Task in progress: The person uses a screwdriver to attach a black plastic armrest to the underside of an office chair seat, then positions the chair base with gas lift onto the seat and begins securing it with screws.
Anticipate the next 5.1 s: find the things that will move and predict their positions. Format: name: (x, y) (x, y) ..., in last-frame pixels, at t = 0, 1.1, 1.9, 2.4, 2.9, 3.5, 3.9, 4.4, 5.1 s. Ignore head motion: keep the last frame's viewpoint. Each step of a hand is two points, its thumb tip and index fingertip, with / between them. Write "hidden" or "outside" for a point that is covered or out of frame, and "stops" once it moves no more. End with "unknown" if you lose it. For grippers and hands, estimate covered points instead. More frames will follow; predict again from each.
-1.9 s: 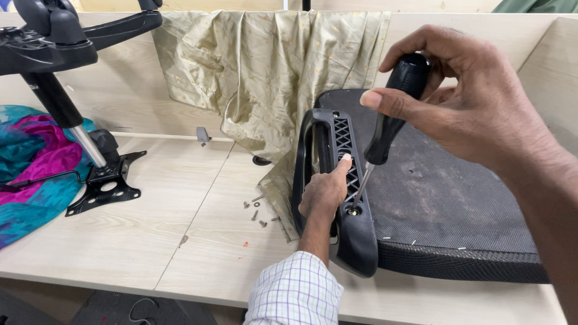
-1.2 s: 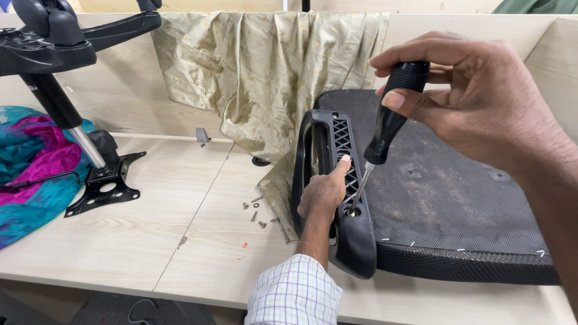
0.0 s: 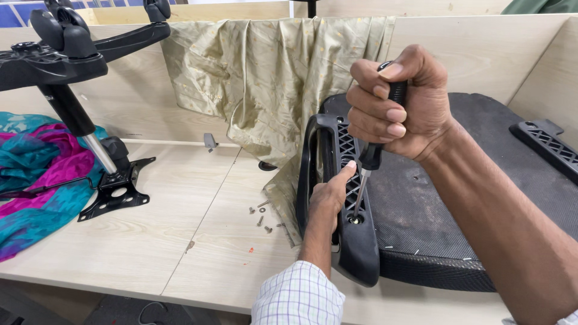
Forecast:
black-handled screwdriver: (373, 150) (385, 144) (377, 152) (387, 144) (372, 158) (372, 166) (355, 129) (367, 150) (383, 160)
left hand: (353, 163)/(335, 188) (356, 166)/(343, 189) (353, 166)/(344, 186) (353, 167)/(349, 184) (352, 167)/(354, 184) (351, 169)/(356, 186) (359, 162)/(351, 184) (356, 166)/(336, 187) (355, 166)/(336, 190)
right hand: (390, 68)/(400, 97) (396, 58)/(384, 83) (382, 71)/(375, 88) (414, 57)/(384, 77) (402, 74)/(413, 103) (421, 80)/(396, 106) (353, 103)/(350, 122) (356, 78)/(355, 88) (407, 56)/(413, 76)

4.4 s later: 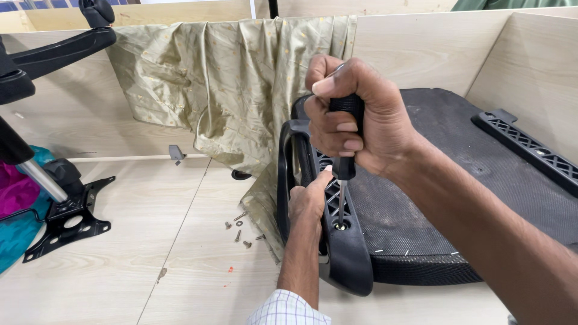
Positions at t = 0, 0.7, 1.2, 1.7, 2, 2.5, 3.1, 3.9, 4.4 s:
black-handled screwdriver: (344, 161) (361, 168) (403, 132) (322, 161) (327, 167) (331, 170) (331, 169) (331, 168) (337, 167)
long silver bolt: (238, 236) (238, 236) (238, 236) (238, 236) (238, 236) (238, 236) (238, 236) (237, 240) (238, 209)
left hand: (330, 170)/(312, 192) (329, 170)/(311, 195) (311, 167)/(303, 196) (262, 236)/(250, 236) (273, 231)/(254, 227) (286, 228)/(287, 215) (277, 249)/(279, 232) (238, 244)/(237, 234) (232, 214)/(233, 217)
right hand: (327, 84)/(326, 95) (377, 58)/(384, 79) (398, 40)/(399, 64) (297, 182)/(308, 156) (302, 188)/(312, 160) (303, 188)/(313, 155) (301, 190)/(312, 157) (302, 188)/(310, 154) (307, 187)/(323, 152)

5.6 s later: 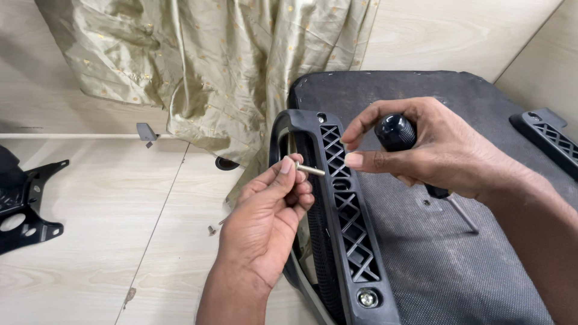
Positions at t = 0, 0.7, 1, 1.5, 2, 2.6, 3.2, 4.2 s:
black-handled screwdriver: (415, 158) (383, 140) (377, 149) (389, 148) (371, 167) (369, 174) (378, 166) (416, 69)
long silver bolt: (310, 169) (352, 154) (348, 176) (349, 166) (338, 171) (338, 181) (337, 179) (344, 186)
left hand: (287, 163)/(301, 161) (329, 159)/(306, 176) (324, 157)/(314, 183) (322, 156)/(315, 188) (319, 154)/(316, 183) (322, 152)/(313, 183) (316, 157)/(302, 163) (343, 184)/(337, 182)
right hand: (348, 167)/(360, 148) (354, 162)/(356, 152) (345, 170)/(345, 157) (352, 163)/(360, 153) (341, 179)/(346, 171) (342, 194)/(347, 187) (345, 197)/(336, 168) (425, 28)/outside

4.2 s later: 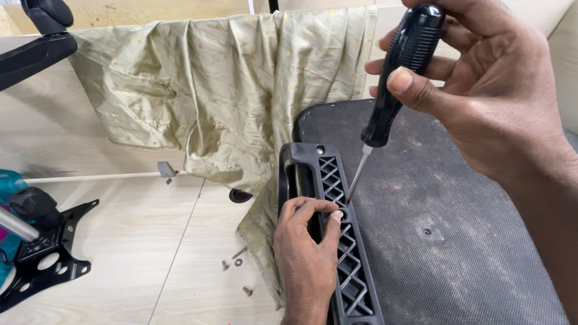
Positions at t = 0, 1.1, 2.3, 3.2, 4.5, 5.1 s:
black-handled screwdriver: (385, 113) (365, 125) (351, 125) (342, 136) (358, 116) (363, 120)
left hand: (339, 212)/(334, 210) (335, 213)/(330, 209) (349, 208)/(336, 195) (353, 206)/(338, 190) (336, 188)/(341, 184) (345, 188)/(340, 189)
right hand: (385, 80)/outside (351, 103)/(376, 33) (341, 101)/(362, 24) (324, 126)/(361, 40) (339, 133)/(366, 20) (334, 130)/(378, 23)

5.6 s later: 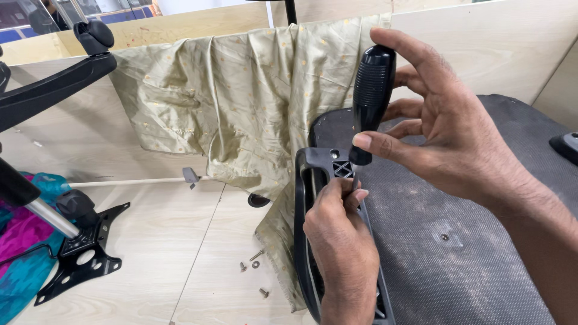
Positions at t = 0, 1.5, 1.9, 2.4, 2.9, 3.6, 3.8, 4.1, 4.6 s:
left hand: (352, 192)/(357, 191) (366, 190)/(356, 180) (358, 195)/(358, 190) (361, 193)/(359, 183) (361, 191)/(359, 189) (367, 190)/(359, 198) (360, 195)/(357, 198) (373, 191)/(355, 187) (359, 196)/(356, 197)
right hand: (365, 141)/(384, 36) (356, 145)/(380, 41) (366, 124)/(387, 34) (363, 128)/(380, 39) (367, 140)/(384, 36) (361, 157)/(357, 114) (368, 159)/(352, 119) (354, 163)/(371, 130) (365, 160)/(353, 121)

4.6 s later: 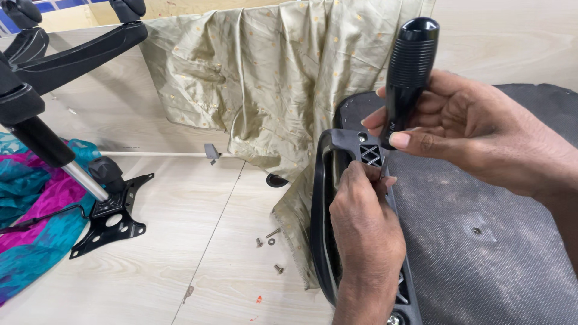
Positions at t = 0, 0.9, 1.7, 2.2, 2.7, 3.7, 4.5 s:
left hand: (384, 181)/(380, 182) (388, 183)/(381, 179) (387, 184)/(380, 182) (393, 181)/(382, 184) (387, 188)/(384, 183) (379, 176)/(386, 171) (380, 181)/(391, 172)
right hand: (395, 142)/(385, 101) (394, 136)/(398, 101) (398, 137)/(397, 89) (381, 146)/(399, 99) (396, 134)/(395, 84) (394, 131)/(411, 53) (413, 94)/(423, 11)

